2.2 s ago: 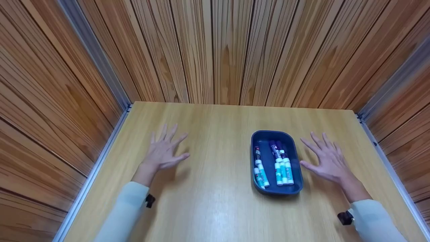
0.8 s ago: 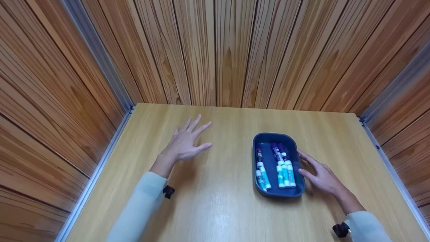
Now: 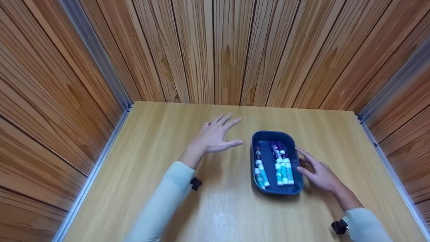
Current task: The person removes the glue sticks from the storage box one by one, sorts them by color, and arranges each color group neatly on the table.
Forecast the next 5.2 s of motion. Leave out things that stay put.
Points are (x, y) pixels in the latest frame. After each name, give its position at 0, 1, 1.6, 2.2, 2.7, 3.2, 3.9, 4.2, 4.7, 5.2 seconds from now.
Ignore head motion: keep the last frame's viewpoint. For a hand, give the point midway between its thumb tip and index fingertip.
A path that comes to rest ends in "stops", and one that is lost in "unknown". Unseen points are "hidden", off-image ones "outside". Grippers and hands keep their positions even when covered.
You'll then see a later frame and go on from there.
left hand: (245, 130) (272, 134) (280, 139) (286, 142) (284, 146) (284, 146) (285, 150) (285, 152) (286, 154) (287, 156)

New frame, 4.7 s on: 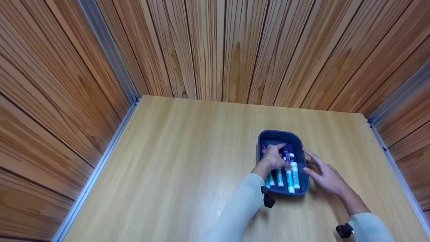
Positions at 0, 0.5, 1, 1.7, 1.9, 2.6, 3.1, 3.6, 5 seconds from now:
purple glue stick: (286, 155) (286, 157) (287, 158) (286, 159) (287, 159) (291, 153) (289, 148) (278, 141) (225, 129)
left hand: (292, 154) (294, 156) (296, 158) (296, 159) (296, 158) (298, 152) (295, 146) (284, 139) (230, 128)

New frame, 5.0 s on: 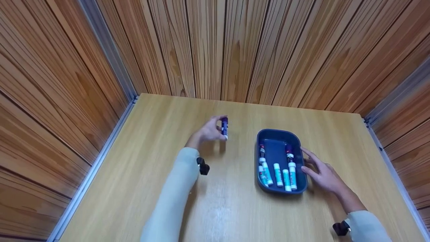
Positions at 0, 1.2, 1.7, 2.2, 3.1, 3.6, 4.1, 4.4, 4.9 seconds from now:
purple glue stick: (224, 128) (220, 140) stops
left hand: (229, 127) (225, 139) (225, 139) (226, 137) (243, 128) (260, 131) (274, 132) (282, 135) (292, 143)

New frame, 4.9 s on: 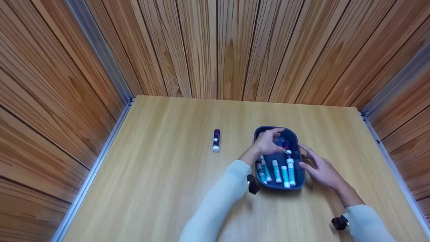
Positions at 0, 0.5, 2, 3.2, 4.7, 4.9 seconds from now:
purple glue stick: (288, 151) (288, 151) (288, 152) (285, 153) (281, 142) (278, 139)
left hand: (288, 140) (290, 145) (294, 152) (292, 154) (287, 142) (284, 140)

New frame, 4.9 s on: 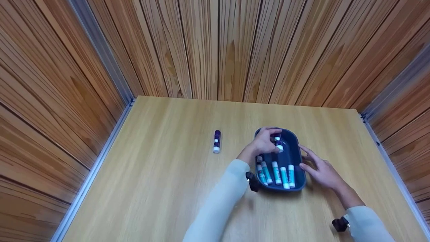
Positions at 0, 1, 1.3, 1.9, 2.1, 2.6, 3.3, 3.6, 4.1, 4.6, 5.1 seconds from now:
purple glue stick: (278, 141) (263, 136) (255, 133) (233, 132) (229, 132) (213, 132) (210, 137) (209, 139) stops
left hand: (284, 141) (269, 136) (262, 134) (239, 133) (234, 133) (218, 134) (216, 137) stops

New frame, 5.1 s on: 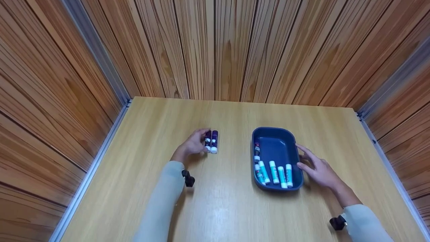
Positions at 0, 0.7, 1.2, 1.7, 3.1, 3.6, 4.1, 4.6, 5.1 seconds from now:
left hand: (212, 140) (214, 140) (214, 136) (217, 130) (256, 133) (271, 135) (280, 137) stops

